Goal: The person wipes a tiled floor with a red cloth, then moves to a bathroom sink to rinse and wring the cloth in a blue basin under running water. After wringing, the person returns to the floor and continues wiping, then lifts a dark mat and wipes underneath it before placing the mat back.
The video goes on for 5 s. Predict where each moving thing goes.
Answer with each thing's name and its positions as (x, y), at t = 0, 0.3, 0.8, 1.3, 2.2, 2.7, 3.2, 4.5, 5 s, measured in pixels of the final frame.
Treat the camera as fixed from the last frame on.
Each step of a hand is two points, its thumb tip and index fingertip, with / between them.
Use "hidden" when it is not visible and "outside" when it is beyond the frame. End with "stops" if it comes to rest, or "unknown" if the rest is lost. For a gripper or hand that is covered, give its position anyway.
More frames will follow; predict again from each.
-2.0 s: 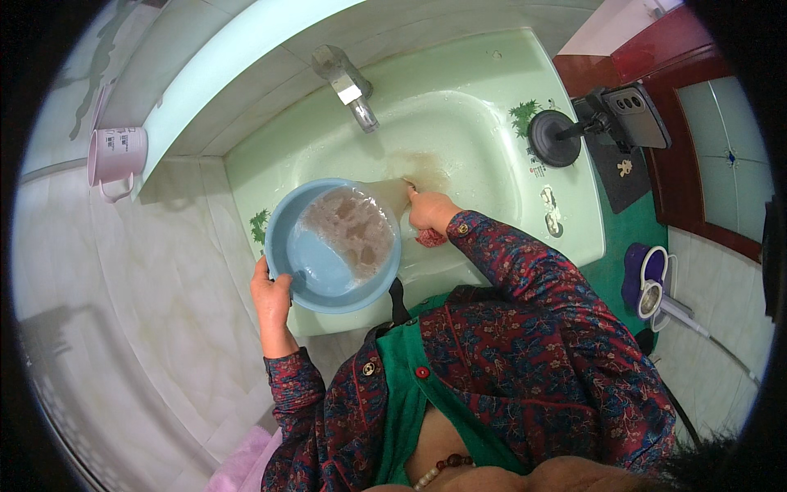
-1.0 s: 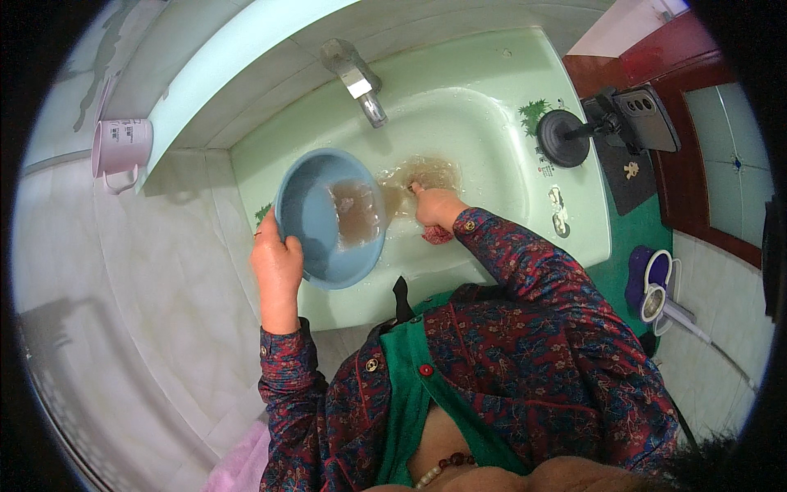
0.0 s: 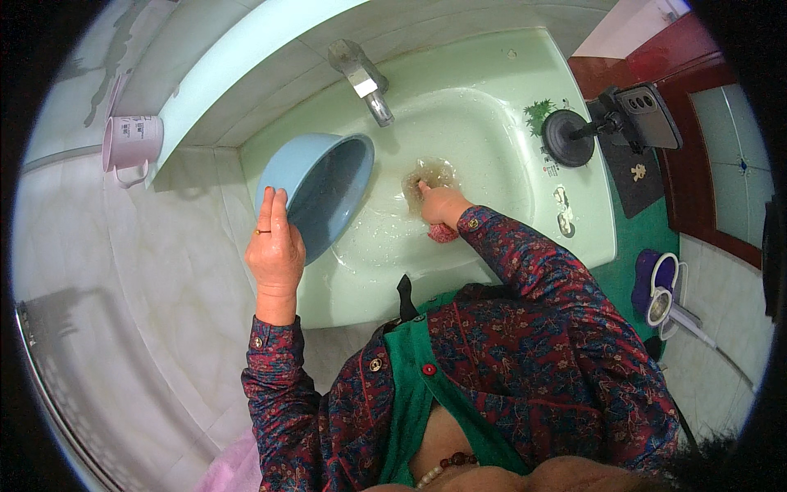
blue plastic basin: (318, 194) (320, 198) (357, 208) (388, 195) (394, 187) (392, 183) (359, 189) (380, 194) (378, 184)
red patterned cloth: (441, 231) (442, 231) (423, 158) (447, 155) (489, 152) (473, 220) (448, 253) (474, 228) (472, 228)
left hand: (278, 222)/(281, 190) (281, 226)/(282, 195) (304, 231)/(293, 212) (340, 223)/(332, 209) (348, 221)/(334, 204) (343, 215)/(328, 198) (315, 209)/(299, 183) (331, 202)/(318, 181) (328, 186)/(317, 170)
right hand: (432, 207)/(425, 182) (431, 207)/(425, 185) (415, 123)/(383, 77) (375, 89)/(343, 73) (470, 110)/(454, 86) (461, 188)/(461, 167) (433, 231)/(429, 221) (465, 198)/(459, 199) (462, 199)/(457, 200)

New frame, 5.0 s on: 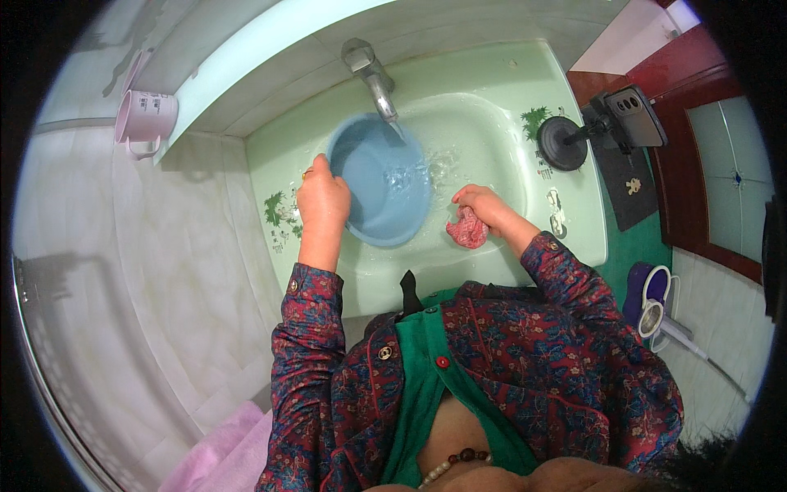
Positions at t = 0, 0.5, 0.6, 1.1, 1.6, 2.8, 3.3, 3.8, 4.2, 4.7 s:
blue plastic basin: (380, 180) (401, 182) (409, 186) (416, 190) stops
red patterned cloth: (467, 228) (476, 214) (476, 211) (439, 206) (411, 211) (388, 209) (371, 195) (375, 180) (348, 171) (293, 165)
left hand: (331, 177)/(321, 162) (350, 198)/(339, 182) (363, 204)/(352, 189) (383, 204)/(361, 175) (397, 213)/(394, 199) (305, 215)/(303, 184) (353, 198)/(358, 168) (292, 203)/(281, 182) (253, 190)/(221, 135) (141, 160)/(130, 119)
right hand: (460, 199)/(455, 200) (470, 185)/(463, 188) (471, 181)/(463, 185) (445, 177)/(436, 179) (435, 203)/(431, 191) (480, 187)/(471, 174) (404, 172)/(391, 159) (465, 102)/(439, 89) (501, 51)/(451, 29) unknown

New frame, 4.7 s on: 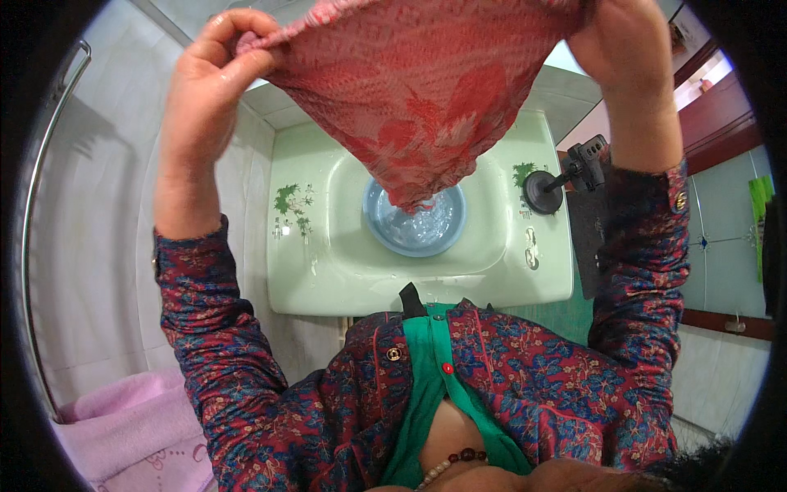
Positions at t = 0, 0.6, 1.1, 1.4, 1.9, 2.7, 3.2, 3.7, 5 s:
red patterned cloth: (414, 92) (411, 96) (377, 92) (416, 182) (406, 114) (405, 203) (386, 210) (409, 226) (401, 207)
left hand: (259, 57)/(268, 25) (250, 46)/(272, 17) outside (405, 163)/(413, 144) (399, 85)/(410, 60) (403, 220)/(390, 211) (385, 199)/(396, 199) (393, 209)/(401, 204) (384, 203)/(386, 194)

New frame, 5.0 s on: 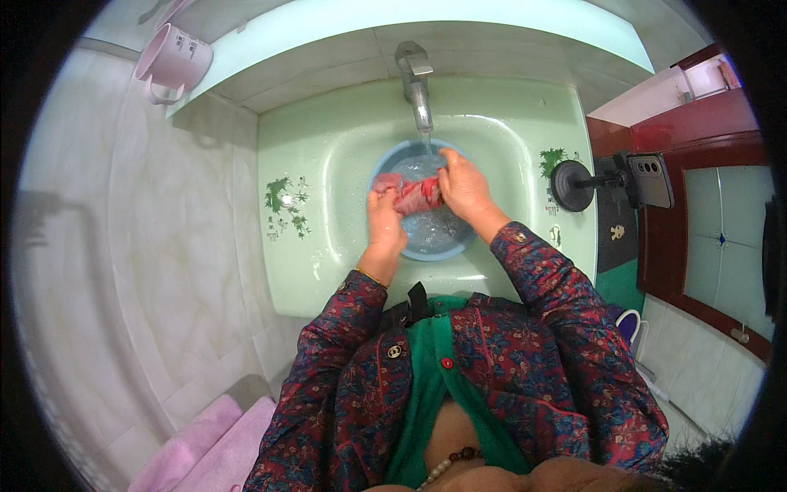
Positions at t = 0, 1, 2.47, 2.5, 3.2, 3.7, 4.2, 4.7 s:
red patterned cloth: (412, 194) (399, 198) (373, 181) (376, 181) (316, 121) (409, 197) (409, 203) (397, 190)
left hand: (392, 189)/(394, 178) (391, 186)/(398, 192) (265, 157)/(276, 145) (264, 158)/(275, 146) (173, 123)/(200, 73) (381, 179)/(391, 174) (398, 193)/(413, 192) (398, 188)/(410, 182)
right hand: (443, 173)/(442, 161) (386, 242)/(390, 235) (467, 169)/(459, 164) (473, 165)/(466, 160) (412, 208)/(407, 195) (423, 187)/(416, 186) (411, 206)/(407, 203) (397, 210)/(400, 209)

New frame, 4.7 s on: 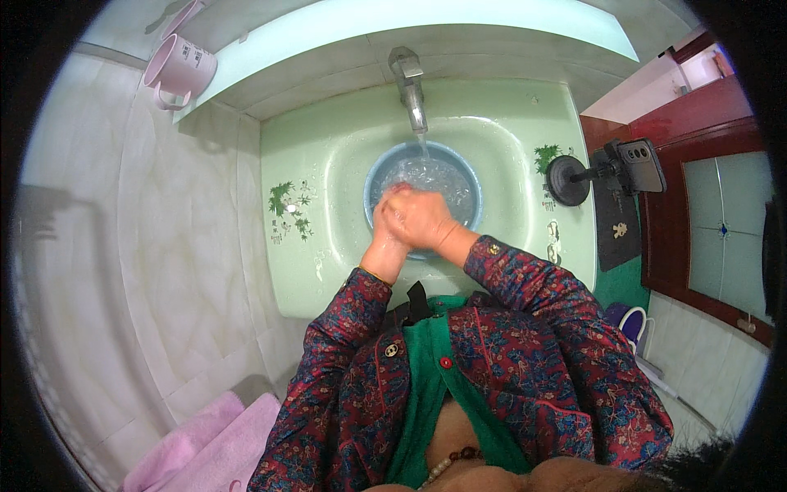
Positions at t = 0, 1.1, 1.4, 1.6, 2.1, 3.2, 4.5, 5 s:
red patterned cloth: (396, 191) (395, 204) (387, 214) (423, 213) (413, 201) (408, 222) (405, 202) (407, 205)
left hand: (397, 190)/(409, 183) (384, 197)/(397, 194) (389, 190)/(403, 189) (394, 195)/(410, 192) (399, 197)/(406, 193) (385, 204)/(397, 199) (403, 206)/(384, 197) (394, 192)/(412, 193)
right hand: (397, 209)/(399, 208) (385, 243)/(385, 233) (394, 207)/(397, 205) (430, 173)/(435, 170) (425, 209)/(413, 194) (440, 117)/(437, 88) (441, 217)/(430, 197) (390, 234)/(391, 232)

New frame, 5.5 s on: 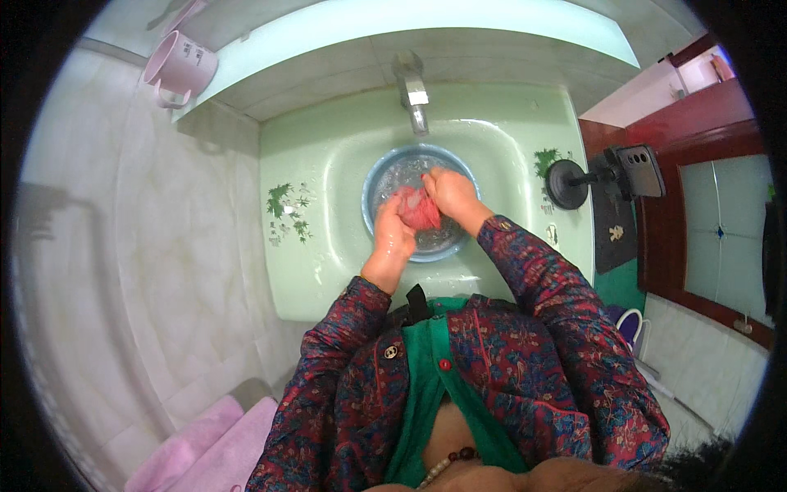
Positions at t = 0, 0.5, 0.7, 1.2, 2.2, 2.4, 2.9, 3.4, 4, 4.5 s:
red patterned cloth: (418, 209) (404, 209) (397, 229) (422, 224) (401, 219) (415, 215) (398, 208) (421, 207) (418, 210) hidden
left hand: (395, 196)/(408, 191) (392, 199)/(401, 196) (390, 196)/(405, 196) (406, 199)/(417, 197) (395, 200)/(413, 197) (401, 200)/(419, 193) (390, 182)/(421, 189) (410, 182)/(412, 191) (415, 196)/(422, 181) (464, 270)/(485, 264)
right hand: (425, 179)/(432, 179) (415, 220)/(414, 210) (398, 244)/(399, 237) (421, 192)/(425, 190) (409, 217)/(401, 203) (422, 184)/(417, 173) (401, 231)/(403, 221) (417, 184)/(410, 178) (407, 189)/(393, 185) (394, 239)/(376, 248)

